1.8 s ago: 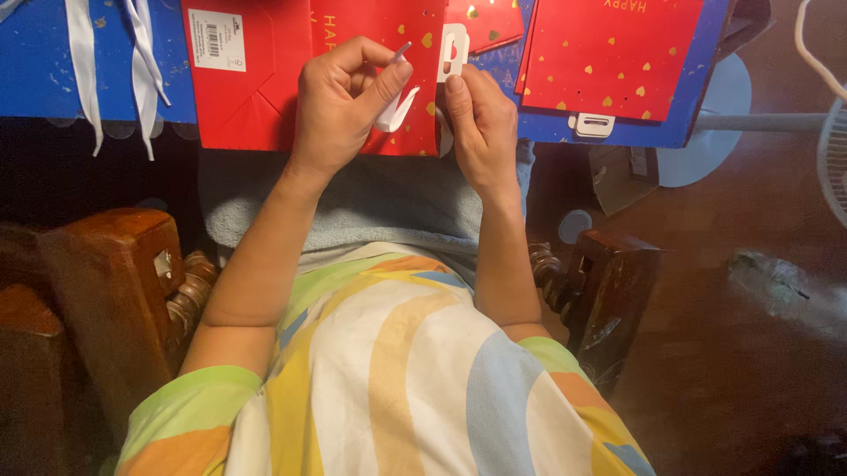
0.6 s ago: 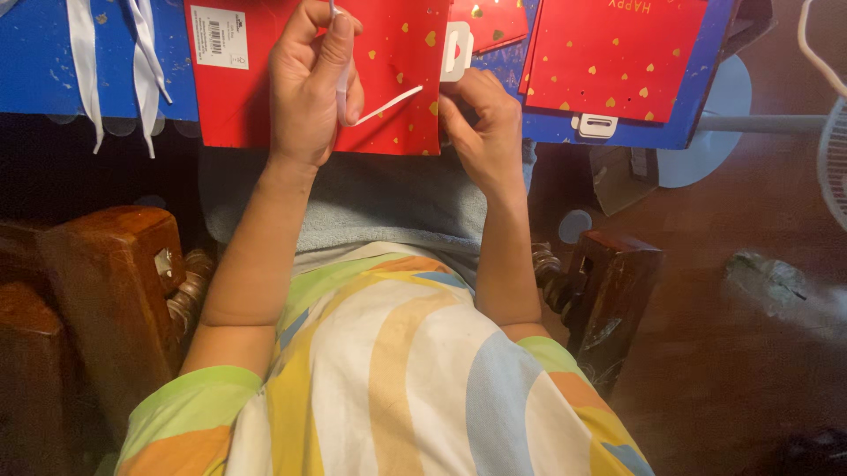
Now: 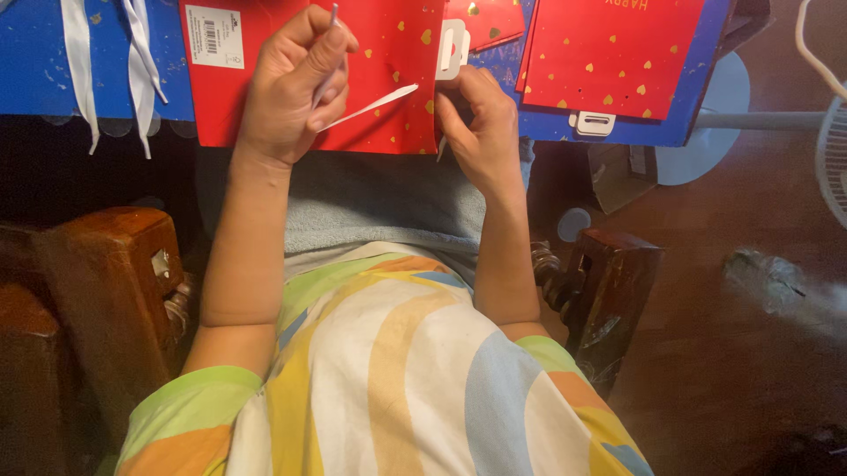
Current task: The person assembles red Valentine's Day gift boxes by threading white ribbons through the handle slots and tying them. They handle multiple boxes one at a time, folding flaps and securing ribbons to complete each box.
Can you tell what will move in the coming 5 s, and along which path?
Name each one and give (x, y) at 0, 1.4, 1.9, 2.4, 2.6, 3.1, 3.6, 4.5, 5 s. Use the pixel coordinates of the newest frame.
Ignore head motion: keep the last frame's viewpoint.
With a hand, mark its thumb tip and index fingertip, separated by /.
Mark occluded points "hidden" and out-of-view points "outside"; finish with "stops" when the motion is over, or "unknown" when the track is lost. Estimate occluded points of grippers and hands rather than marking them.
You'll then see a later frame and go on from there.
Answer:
white ribbon: (323, 116) (327, 131) (333, 131) (334, 135) (335, 142) (345, 146) (332, 135) (349, 120) (354, 100)
left hand: (338, 30)/(348, 50) (351, 21)/(358, 34) (377, 4)/(372, 36) (384, 12)/(373, 43) (391, 25)/(373, 47) (398, 27)/(382, 49) (404, 15)/(394, 54) (378, 20)/(380, 66) (383, 32)/(388, 66)
right hand: (441, 96)/(436, 79) (452, 60)/(441, 33) (424, 58)/(431, 13) (427, 68)/(429, 36) (427, 71)/(427, 47) (427, 80)/(431, 53) (444, 67)/(434, 29) (459, 2)/(452, 5) outside

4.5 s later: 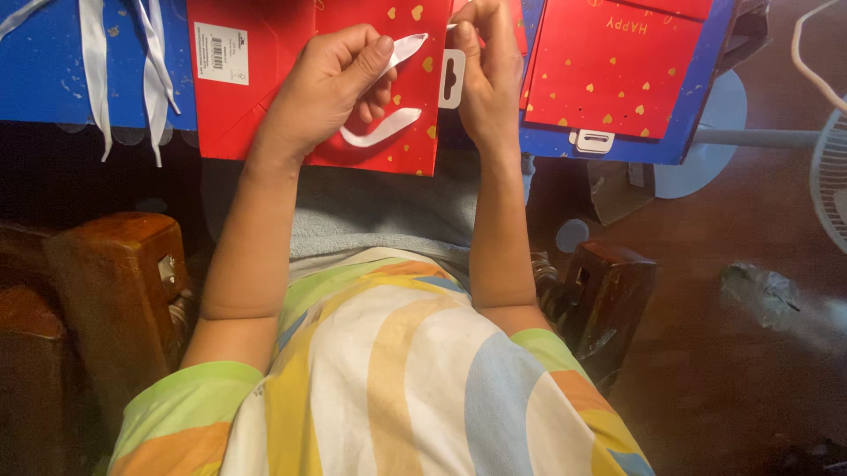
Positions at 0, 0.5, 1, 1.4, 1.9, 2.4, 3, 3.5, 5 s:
red Valentine's gift bag: (320, 69) (320, 69) (321, 71) (321, 71) (322, 71) (320, 73) (321, 70) (313, 70) (371, 122)
white ribbon: (355, 132) (360, 113) (361, 107) (383, 88) (384, 89) (407, 89) (428, 77) (404, 70) (394, 166)
left hand: (386, 39)/(386, 81) (391, 50)/(394, 81) (388, 52)/(393, 76) (384, 51)/(405, 51) (389, 60)/(402, 48) (402, 78)/(409, 63) (437, 122)/(419, 78) (400, 104)/(380, 97) (330, 178)/(335, 171)
right hand: (464, 21)/(457, 24) (491, 15)/(479, 14) (464, 24)/(468, 15) (511, 13)/(511, 11) (493, 23)/(507, 15) (542, 30)/(553, 42) (583, 46)/(599, 63) (506, 73)/(519, 79) (471, 170)/(483, 173)

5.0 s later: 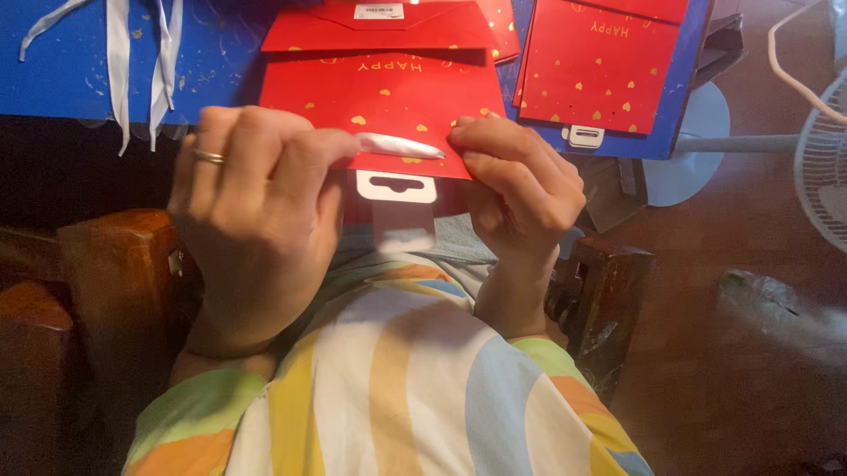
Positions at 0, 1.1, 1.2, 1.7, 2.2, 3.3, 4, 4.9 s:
red Valentine's gift bag: (380, 99) (362, 68) (362, 66) (359, 63) (358, 66) (357, 66) (358, 67) (305, 62)
white ribbon: (400, 145) (479, 5) (479, 5) (479, 5) (479, 5) (479, 5) (479, 5) (445, 5)
white ribbon: (163, 77) (163, 77) (163, 77) (163, 77) (165, 81) (447, 65) (480, 155) (476, 144)
left hand: (339, 159)/(346, 147) (412, 118)/(415, 101) (410, 115)/(413, 96) (319, 36)/(307, 8) outside (411, 127)/(400, 117) (415, 141)/(415, 129) (418, 106)/(402, 17)
right hand: (472, 154)/(484, 155) (509, 91)/(522, 56) (481, 90)/(479, 63) (391, 104)/(380, 71) (382, 108)/(376, 73) (446, 80)/(430, 77) (537, 58)/(515, 37) (517, 76)/(503, 53)

